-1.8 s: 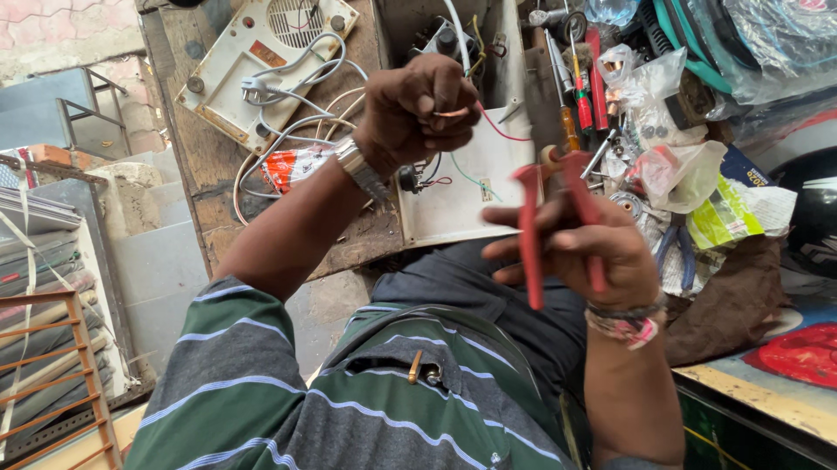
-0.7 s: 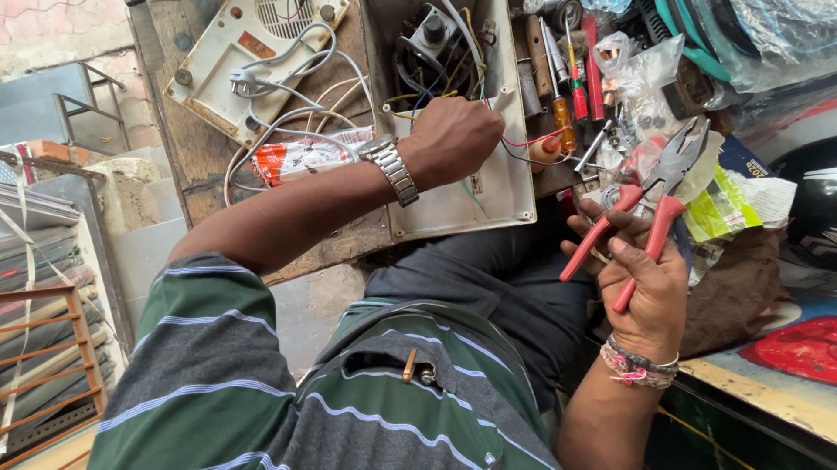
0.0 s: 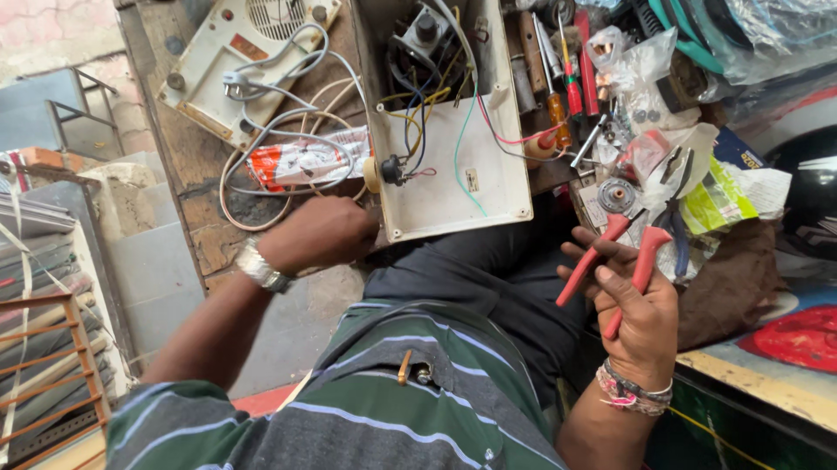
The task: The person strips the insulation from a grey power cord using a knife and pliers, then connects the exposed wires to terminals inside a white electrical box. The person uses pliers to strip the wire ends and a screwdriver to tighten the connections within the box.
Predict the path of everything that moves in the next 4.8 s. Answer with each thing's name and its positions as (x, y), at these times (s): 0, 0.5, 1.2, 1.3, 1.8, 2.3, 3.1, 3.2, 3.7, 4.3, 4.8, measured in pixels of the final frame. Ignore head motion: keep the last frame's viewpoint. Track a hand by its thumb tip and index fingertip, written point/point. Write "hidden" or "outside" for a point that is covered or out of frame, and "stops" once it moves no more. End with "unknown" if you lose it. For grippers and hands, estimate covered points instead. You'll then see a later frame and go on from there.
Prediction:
red-handled pliers: (638, 225) (634, 229) (591, 159) (564, 155) (530, 152) (516, 133) (641, 128) (612, 137) (600, 134) stops
grey power cord with coloured wire ends: (472, 72) (473, 64) (461, 62) (462, 61) (459, 58) (452, 45) (440, 61) (443, 68) (450, 75) stops
left hand: (366, 240)/(358, 237) (467, 178)/(443, 174) (478, 126)/(476, 118) (483, 121)/(482, 114) (491, 125)/(489, 113) (488, 89)/(485, 88) (442, 168)/(443, 157) (450, 176)/(451, 162) (444, 149)/(444, 140) (444, 144)/(444, 134) (445, 141)/(445, 132)
right hand: (603, 271)/(598, 243) (595, 274)/(592, 247) (572, 219)/(588, 167) (555, 209)/(565, 157) (540, 200)/(541, 163) (528, 191)/(520, 171) (616, 169)/(635, 155) (604, 166)/(624, 151) (575, 117)/(587, 94) (471, 135)/(470, 123) (466, 133)/(471, 114)

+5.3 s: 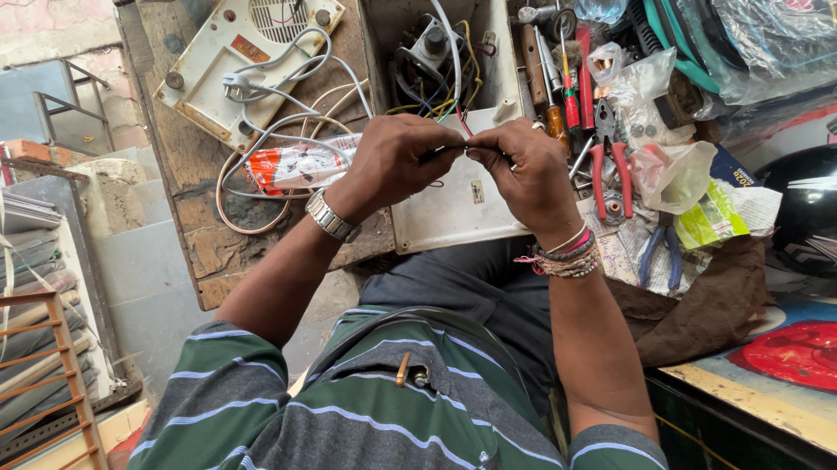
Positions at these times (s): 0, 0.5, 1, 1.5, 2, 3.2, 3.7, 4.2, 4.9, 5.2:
grey power cord with coloured wire ends: (458, 85) (460, 86) (462, 84) (453, 61) (414, 22) (431, 27) stops
left hand: (456, 156)/(461, 142) (447, 143)/(441, 134) (442, 135)/(438, 126) (348, 53)/(352, 50) (393, 37)/(394, 40) (429, 50)/(418, 50) (435, 56)/(424, 53) (440, 64)/(431, 55) (444, 76)/(435, 70) (439, 70)/(431, 65)
right hand: (470, 152)/(473, 140) (483, 134)/(491, 136) (497, 131)/(504, 120) (502, 169)/(516, 161) (375, 212)/(379, 199) (466, 96)/(456, 101) (470, 94)/(460, 98) (475, 90)/(458, 92) (491, 77)/(484, 63) (593, 63)/(590, 56)

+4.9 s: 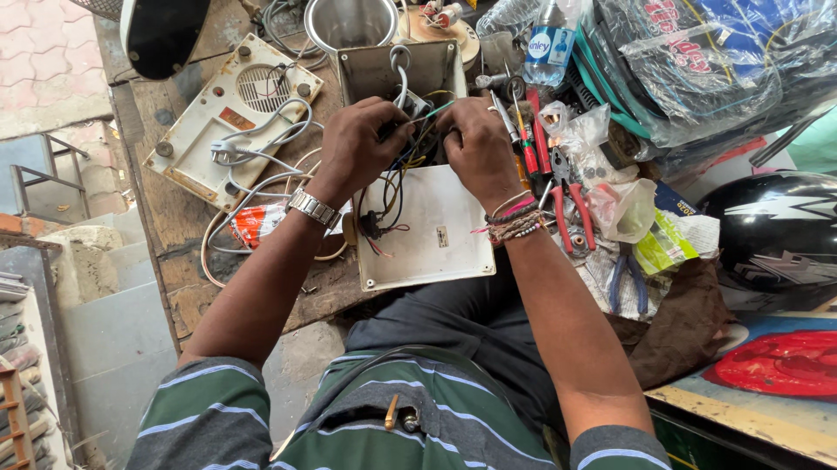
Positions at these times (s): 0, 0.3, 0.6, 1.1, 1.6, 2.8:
left hand: (410, 129)/(402, 125) (405, 124)/(398, 120) (402, 121)/(396, 117) (399, 119)/(391, 113) (397, 115)/(388, 113) (402, 122)/(393, 118)
right hand: (452, 128)/(444, 117) (537, 114)/(534, 108) (555, 162)/(556, 155) (539, 168)/(545, 168) (530, 135)/(539, 135) (492, 111)/(506, 86)

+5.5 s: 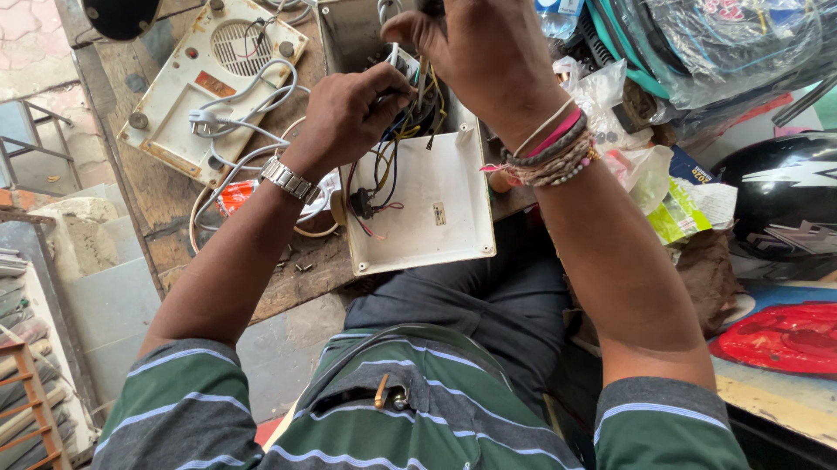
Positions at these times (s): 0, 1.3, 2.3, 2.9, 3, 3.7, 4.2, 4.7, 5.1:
grey power cord with coloured wire ends: (394, 56) (393, 55) (385, 62) (405, 42) (404, 55) (404, 57) (405, 54) (400, 88) (405, 83)
black and orange screwdriver: (426, 33) (434, 36) (414, 64) (419, 84) (422, 68) (421, 57) (443, 62) (567, 119) hidden
left hand: (406, 102)/(403, 94) (406, 105)/(402, 97) (400, 109)/(400, 99) (403, 104)/(400, 95) (403, 102)/(400, 94) (403, 104)/(399, 93) (405, 95)/(409, 90) (419, 144)/(413, 142) (414, 132)/(406, 135)
right hand: (395, 30)/(427, 1) (427, 25)/(444, 8) outside/(397, 19) (406, 48)/(432, 23) (407, 15)/(439, 16) (420, 52)/(434, 18) (447, 46)/(443, 18) (580, 136)/(586, 127) (541, 90)/(539, 73)

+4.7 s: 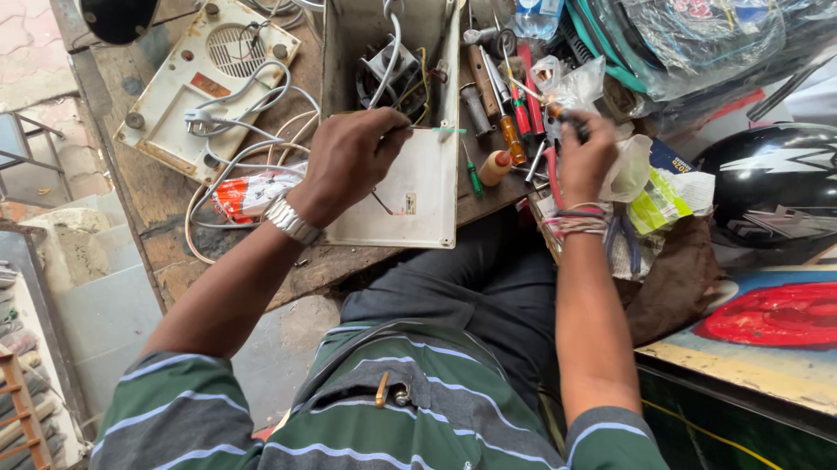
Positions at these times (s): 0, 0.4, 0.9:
right hand: (566, 125)/(571, 116) (526, 77)/(524, 60) (430, 134)/(426, 106)

